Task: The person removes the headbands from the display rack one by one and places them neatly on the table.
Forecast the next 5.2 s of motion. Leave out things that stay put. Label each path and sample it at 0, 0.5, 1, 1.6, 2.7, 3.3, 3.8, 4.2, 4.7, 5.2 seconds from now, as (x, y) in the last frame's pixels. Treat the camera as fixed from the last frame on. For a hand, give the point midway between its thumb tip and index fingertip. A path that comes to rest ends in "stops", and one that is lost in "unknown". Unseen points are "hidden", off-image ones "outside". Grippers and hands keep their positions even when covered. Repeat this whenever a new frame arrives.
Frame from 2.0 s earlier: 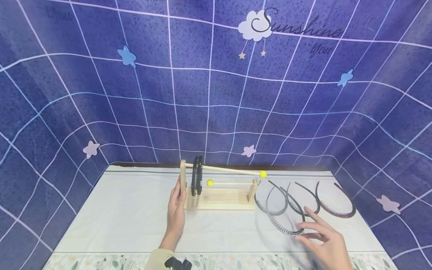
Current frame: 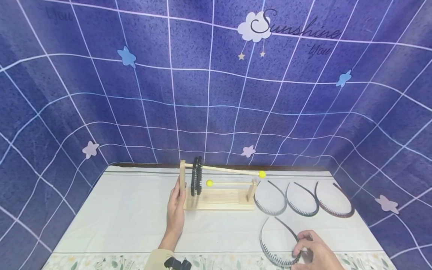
right hand: (288, 263) (287, 262) (289, 258) (285, 240) (265, 204) (243, 200) (233, 196) (222, 195) (210, 192) (203, 186)

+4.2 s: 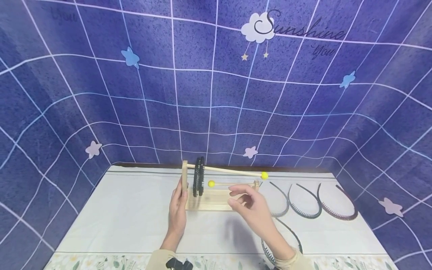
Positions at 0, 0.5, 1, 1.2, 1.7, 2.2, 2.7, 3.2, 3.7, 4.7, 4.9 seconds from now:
black toothed headband: (201, 176) (201, 176) (201, 176) (201, 176) (201, 176) (202, 175) (202, 174) (205, 171) (208, 168) (230, 166) (236, 165)
right hand: (224, 195) (212, 193) (205, 187) (201, 186) (195, 185) (194, 189) (197, 189) (199, 187) (205, 184) (226, 182) (232, 182)

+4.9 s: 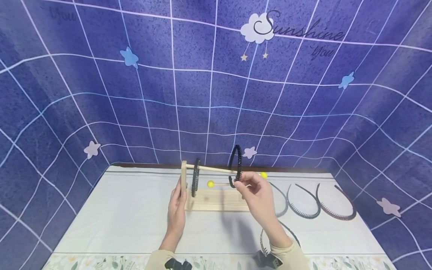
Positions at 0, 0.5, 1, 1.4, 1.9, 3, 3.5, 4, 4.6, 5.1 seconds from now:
black toothed headband: (236, 166) (247, 167) (258, 166) (264, 166) (274, 168) (292, 183) (301, 191) (311, 200) (314, 208) (316, 219)
right hand: (231, 182) (244, 183) (254, 182) (261, 182) (272, 184) (294, 196) (303, 202) (310, 213) (320, 228) (325, 238)

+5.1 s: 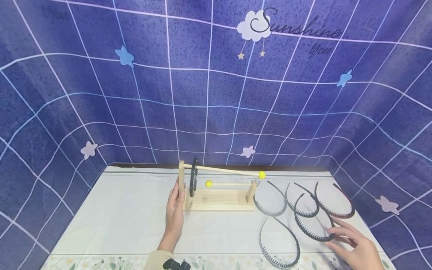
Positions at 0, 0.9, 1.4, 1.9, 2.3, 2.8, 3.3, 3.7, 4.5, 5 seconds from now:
black toothed headband: (315, 218) (324, 237) (325, 244) stops
right hand: (323, 237) (337, 255) (349, 260) (338, 265) (336, 265) (332, 253) (326, 234) (313, 226) (275, 214) (247, 210)

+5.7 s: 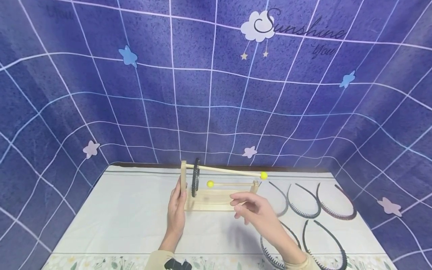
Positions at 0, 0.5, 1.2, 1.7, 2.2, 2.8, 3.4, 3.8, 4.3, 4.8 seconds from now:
dark toothed headband: (196, 178) (196, 178) (196, 178) (196, 176) (198, 175) (201, 168) (207, 164) (214, 163) (224, 163) (233, 164)
right hand: (228, 202) (207, 197) (190, 190) (188, 184) (190, 185) (194, 180) (204, 176) (211, 176) (222, 176) (232, 177)

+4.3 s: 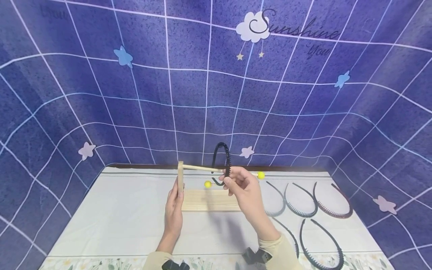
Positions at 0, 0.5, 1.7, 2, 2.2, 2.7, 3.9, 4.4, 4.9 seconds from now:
dark toothed headband: (221, 164) (230, 165) (253, 165) (259, 164) (263, 165) (274, 167) (307, 187) (319, 193) (330, 203)
right hand: (219, 176) (229, 177) (253, 176) (258, 175) (262, 176) (272, 180) (305, 200) (319, 205) (328, 219)

